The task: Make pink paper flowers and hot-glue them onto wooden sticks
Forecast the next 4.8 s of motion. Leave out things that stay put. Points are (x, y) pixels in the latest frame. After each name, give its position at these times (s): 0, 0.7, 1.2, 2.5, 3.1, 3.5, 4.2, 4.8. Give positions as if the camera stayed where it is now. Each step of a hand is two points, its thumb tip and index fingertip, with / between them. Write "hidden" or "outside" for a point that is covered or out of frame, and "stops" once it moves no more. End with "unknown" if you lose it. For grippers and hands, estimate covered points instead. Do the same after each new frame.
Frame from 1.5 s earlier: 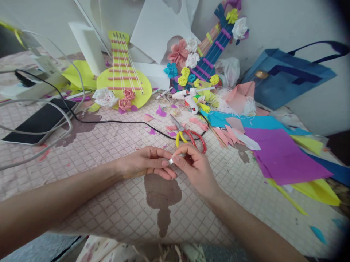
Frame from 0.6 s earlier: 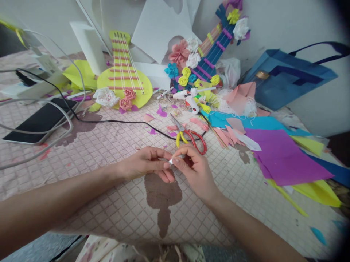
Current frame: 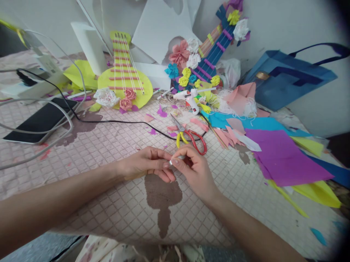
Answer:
right hand: (173, 158)/(174, 162) (172, 160)/(174, 164) (172, 159)/(174, 161) (173, 158)/(174, 161) (178, 153)/(173, 157) (176, 154)/(173, 157) stops

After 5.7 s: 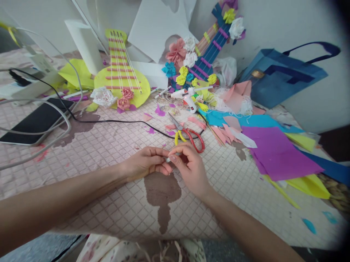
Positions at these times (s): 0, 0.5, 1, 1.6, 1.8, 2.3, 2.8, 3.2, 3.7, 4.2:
left hand: (169, 161)/(174, 161) (171, 160)/(176, 159) (170, 162)/(175, 159) (171, 160)/(176, 161) (171, 161)/(175, 160) (170, 160)/(176, 159) (170, 161)/(174, 160) (169, 159)/(171, 152) (168, 160)/(169, 160) (164, 158)/(166, 161)

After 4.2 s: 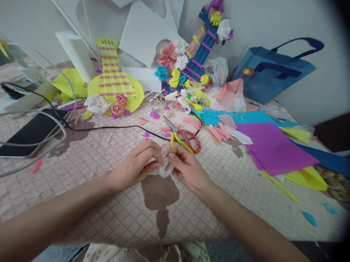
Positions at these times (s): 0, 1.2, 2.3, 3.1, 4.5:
small white tape roll: (166, 167) (166, 163) (190, 150) (188, 152) (178, 169)
small folded pink paper piece: (165, 130) (165, 130) (165, 128) hidden (164, 152)
left hand: (159, 161)/(160, 164) (159, 155)/(161, 159) (169, 124)/(163, 126) (175, 131)/(164, 130) (160, 155)/(162, 154)
right hand: (168, 153)/(170, 161) (165, 167)/(161, 159) (190, 141)/(191, 143) (189, 145)/(190, 146) (179, 163)/(181, 163)

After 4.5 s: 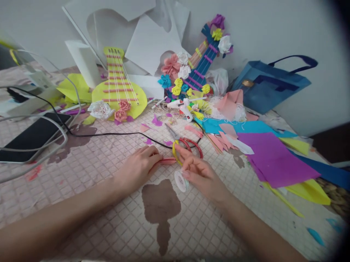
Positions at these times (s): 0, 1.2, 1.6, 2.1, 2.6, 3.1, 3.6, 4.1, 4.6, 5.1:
small white tape roll: (181, 180) (173, 187) (171, 185) (172, 185) (172, 184) (161, 174) (162, 166) (169, 169) (158, 174) (161, 171)
small folded pink paper piece: (167, 161) (166, 162) (165, 164) (164, 164) (164, 163) (159, 154) (157, 151) (166, 180) (160, 147) (165, 154)
left hand: (162, 163)/(164, 162) (160, 164)/(162, 163) (159, 164)/(161, 166) (159, 164)/(161, 166) (158, 163)/(160, 164) (157, 157)/(157, 158) (153, 158)/(152, 157) (163, 178)/(161, 180) (156, 151)/(154, 151) (167, 156)/(165, 158)
right hand: (182, 174)/(184, 174) (178, 181)/(179, 182) (176, 180)/(177, 181) (178, 180)/(179, 181) (178, 179)/(179, 181) (158, 168)/(158, 169) (165, 158)/(165, 158) (175, 152)/(176, 153) (169, 163)/(168, 165) (169, 161)/(164, 162)

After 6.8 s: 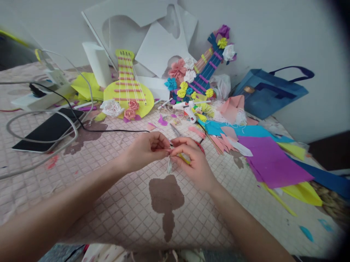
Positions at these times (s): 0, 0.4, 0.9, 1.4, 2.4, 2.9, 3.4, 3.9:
small white tape roll: (170, 165) (170, 163) (176, 177) (173, 187) (170, 180) (173, 173) (176, 172) (181, 165)
small folded pink paper piece: (172, 151) (174, 149) (169, 150) (162, 151) (168, 149) (174, 142) (175, 142) (181, 141)
left hand: (171, 154)/(168, 149) (170, 151)/(167, 146) (159, 151)/(162, 149) (157, 152)/(162, 150) (162, 151)/(161, 147) (168, 146)/(163, 140) (169, 146)/(164, 140) (174, 145)/(168, 138)
right hand: (173, 157)/(171, 159) (175, 156)/(173, 157) (182, 161)/(182, 163) (169, 170)/(168, 175) (172, 161)/(171, 164) (168, 156)/(171, 159) (170, 156)/(171, 158) (173, 153)/(185, 147)

